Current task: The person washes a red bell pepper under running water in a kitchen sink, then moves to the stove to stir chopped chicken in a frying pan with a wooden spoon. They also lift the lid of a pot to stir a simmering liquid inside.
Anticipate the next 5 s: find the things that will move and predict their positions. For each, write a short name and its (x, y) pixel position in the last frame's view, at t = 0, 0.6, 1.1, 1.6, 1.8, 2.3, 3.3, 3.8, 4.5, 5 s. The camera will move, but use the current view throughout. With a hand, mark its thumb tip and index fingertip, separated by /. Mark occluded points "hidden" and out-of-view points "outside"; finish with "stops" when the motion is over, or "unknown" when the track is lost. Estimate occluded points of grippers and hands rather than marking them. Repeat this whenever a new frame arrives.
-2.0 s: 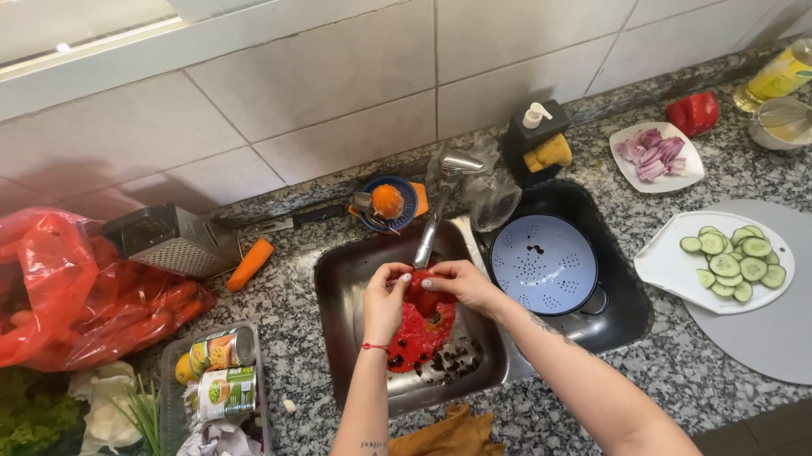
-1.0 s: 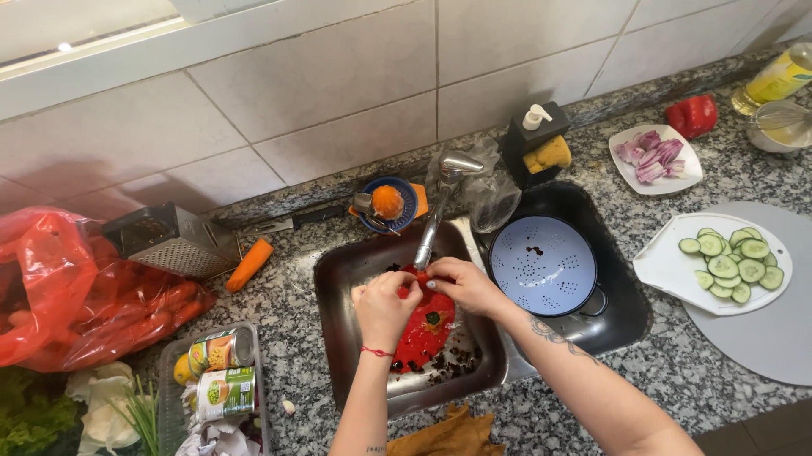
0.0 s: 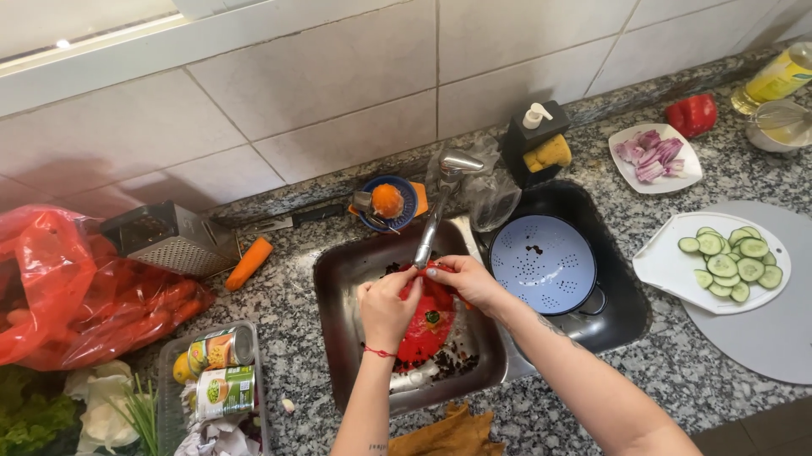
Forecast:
roasted red bell pepper piece: (429, 281) (433, 279) (433, 280) (436, 272) (430, 278) (419, 283) (433, 273) (434, 274) (433, 273) (403, 277)
left hand: (418, 279)/(417, 271) (419, 283)/(422, 278) (413, 281)/(417, 274) (433, 302)/(423, 281) (431, 297)/(420, 275) (412, 277)/(412, 262) (418, 282)/(417, 277) (418, 283)/(419, 277) (394, 286)/(400, 280) (404, 270)/(404, 268)
right hand: (427, 272)/(426, 269) (420, 284)/(423, 275) (420, 284)/(421, 275) (440, 250)/(437, 247) (433, 259)/(432, 253) (418, 276)/(419, 273) (423, 279)/(428, 259) (424, 277)/(429, 260) (431, 258)/(430, 254) (417, 288)/(421, 272)

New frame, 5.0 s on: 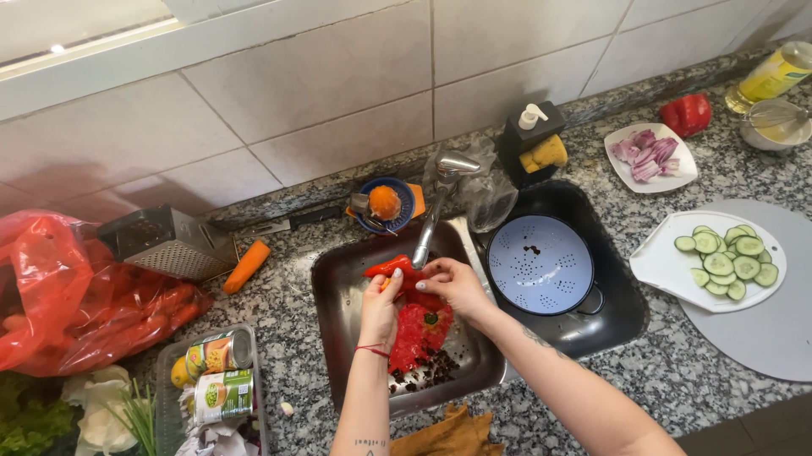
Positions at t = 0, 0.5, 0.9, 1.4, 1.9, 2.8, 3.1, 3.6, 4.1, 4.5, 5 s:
roasted red bell pepper piece: (402, 276) (406, 285) (411, 288) (410, 285) (408, 286) (407, 288) (409, 286) (406, 287) (404, 285) (405, 285) (414, 287)
left hand: (403, 270)/(403, 267) (408, 283)/(407, 275) (417, 291)/(413, 277) (415, 292)/(413, 276) (421, 298)/(416, 278) (422, 307)/(420, 297) (425, 304)/(423, 284) (412, 297)/(411, 278) (411, 295)/(408, 276) (415, 293)/(413, 276) (400, 276)/(408, 274)
right hand: (416, 287)/(420, 271) (418, 276)/(420, 272) (424, 274)/(422, 272) (424, 275)/(422, 271) (423, 280)/(420, 273) (420, 290)/(424, 283) (428, 271)/(428, 265) (433, 266)/(430, 268) (426, 272)/(426, 261) (423, 283)/(420, 276) (418, 292)/(417, 272)

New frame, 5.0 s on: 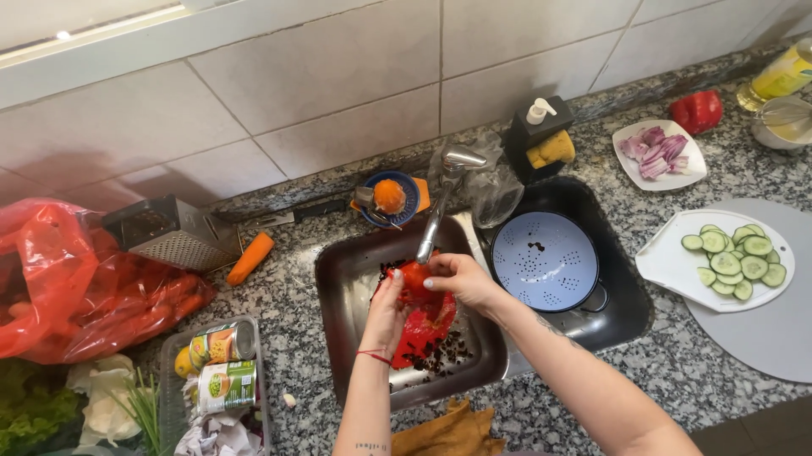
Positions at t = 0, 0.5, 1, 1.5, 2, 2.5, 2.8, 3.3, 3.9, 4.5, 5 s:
roasted red bell pepper piece: (416, 282) (409, 279) (407, 277) (443, 306) (438, 311) (438, 315) (443, 313) (432, 303) (423, 291) stops
left hand: (401, 271)/(410, 270) (404, 274)/(401, 274) (411, 293)/(390, 273) (428, 302)/(430, 296) (429, 304)/(437, 303) (437, 305)/(437, 308) (433, 314)/(439, 305) (439, 313)/(434, 292) (426, 295)/(422, 279) (423, 287)/(423, 276) (422, 286)/(429, 275)
right hand: (420, 287)/(419, 268) (425, 285)/(424, 272) (424, 286)/(418, 276) (442, 298)/(433, 276) (443, 287)/(440, 272) (439, 287)/(439, 274) (444, 284)/(445, 274) (447, 269)/(444, 268) (433, 281)/(429, 276) (430, 274)/(428, 270) (420, 273)/(417, 268)

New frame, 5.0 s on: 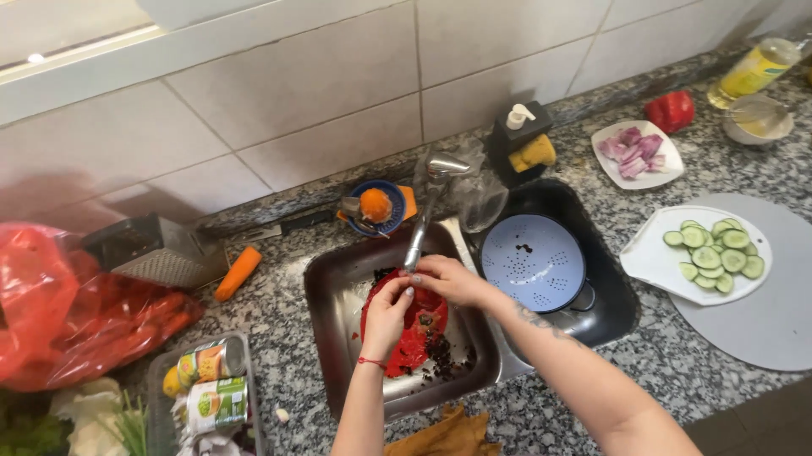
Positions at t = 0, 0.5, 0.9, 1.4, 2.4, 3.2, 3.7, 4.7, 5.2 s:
roasted red bell pepper piece: (414, 294) (407, 284) (418, 290) (418, 281) (400, 292) (389, 291) (395, 291) (396, 290) (417, 285)
left hand: (412, 292)/(418, 281) (406, 282)/(407, 273) (401, 278)/(404, 271) (406, 287)/(406, 286) (399, 283)/(397, 282) (406, 283)/(398, 278) (409, 283)/(405, 279) (410, 290)/(402, 278) (412, 281)/(415, 272)
right hand: (409, 279)/(406, 274) (417, 278)/(413, 270) (415, 274)/(412, 279) (421, 273)/(419, 260) (414, 294)/(413, 273) (407, 292)/(411, 276) (408, 293)/(414, 280) (418, 271)/(416, 270) (407, 297)/(409, 288)

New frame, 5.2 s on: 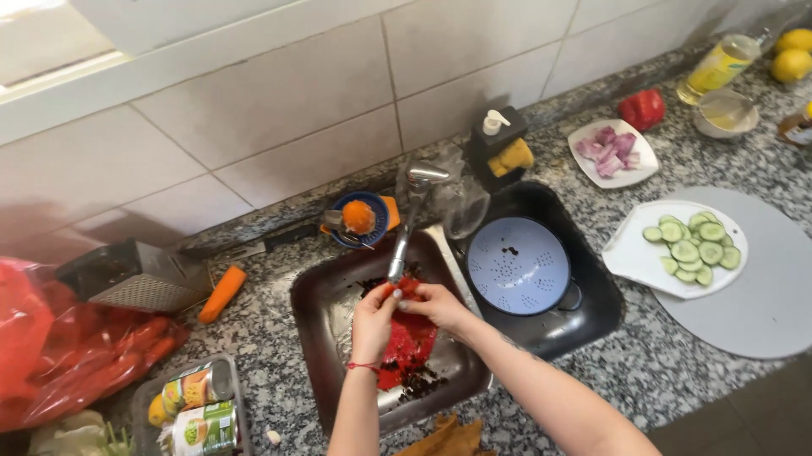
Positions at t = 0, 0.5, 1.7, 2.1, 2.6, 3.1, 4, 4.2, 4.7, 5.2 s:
roasted red bell pepper piece: (406, 296) (406, 299) (383, 304) (383, 297) (377, 281) (381, 285) (410, 289) stops
left hand: (401, 292)/(403, 283) (372, 283)/(380, 273) (385, 286)/(383, 281) (380, 291)/(378, 279) (388, 296)/(350, 285) (396, 312)/(358, 283) (391, 294)/(389, 287) (385, 294)/(385, 289) (396, 300)/(384, 281) (377, 292)/(375, 284)
right hand: (396, 309)/(397, 300) (406, 286)/(402, 279) (391, 294)/(391, 286) (404, 271)/(399, 261) (404, 286)/(402, 289) (402, 285)/(413, 273) (403, 281)/(405, 270) (403, 283)/(405, 273) (404, 271)/(410, 274) (410, 273)/(408, 269)

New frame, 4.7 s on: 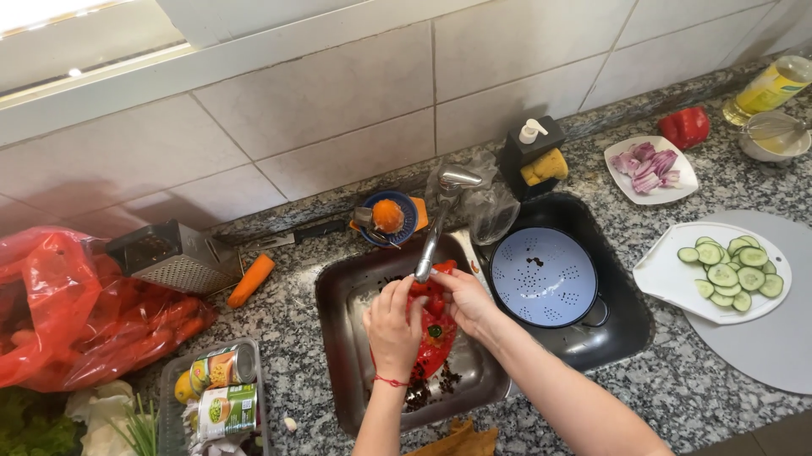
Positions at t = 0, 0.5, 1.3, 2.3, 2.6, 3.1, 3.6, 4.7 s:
left hand: (421, 299)/(410, 279) (401, 290)/(400, 282) (420, 289)/(414, 281) (426, 300)/(421, 288) (415, 297)/(419, 285) (418, 296)/(419, 284) (428, 300)/(423, 286) (399, 298)/(407, 291)
right hand: (429, 271)/(435, 274) (435, 273)/(432, 269) (429, 284)/(429, 273) (430, 288)/(430, 272) (429, 286)/(428, 270) (431, 285)/(430, 269) (425, 289)/(429, 268) (433, 287)/(424, 280)

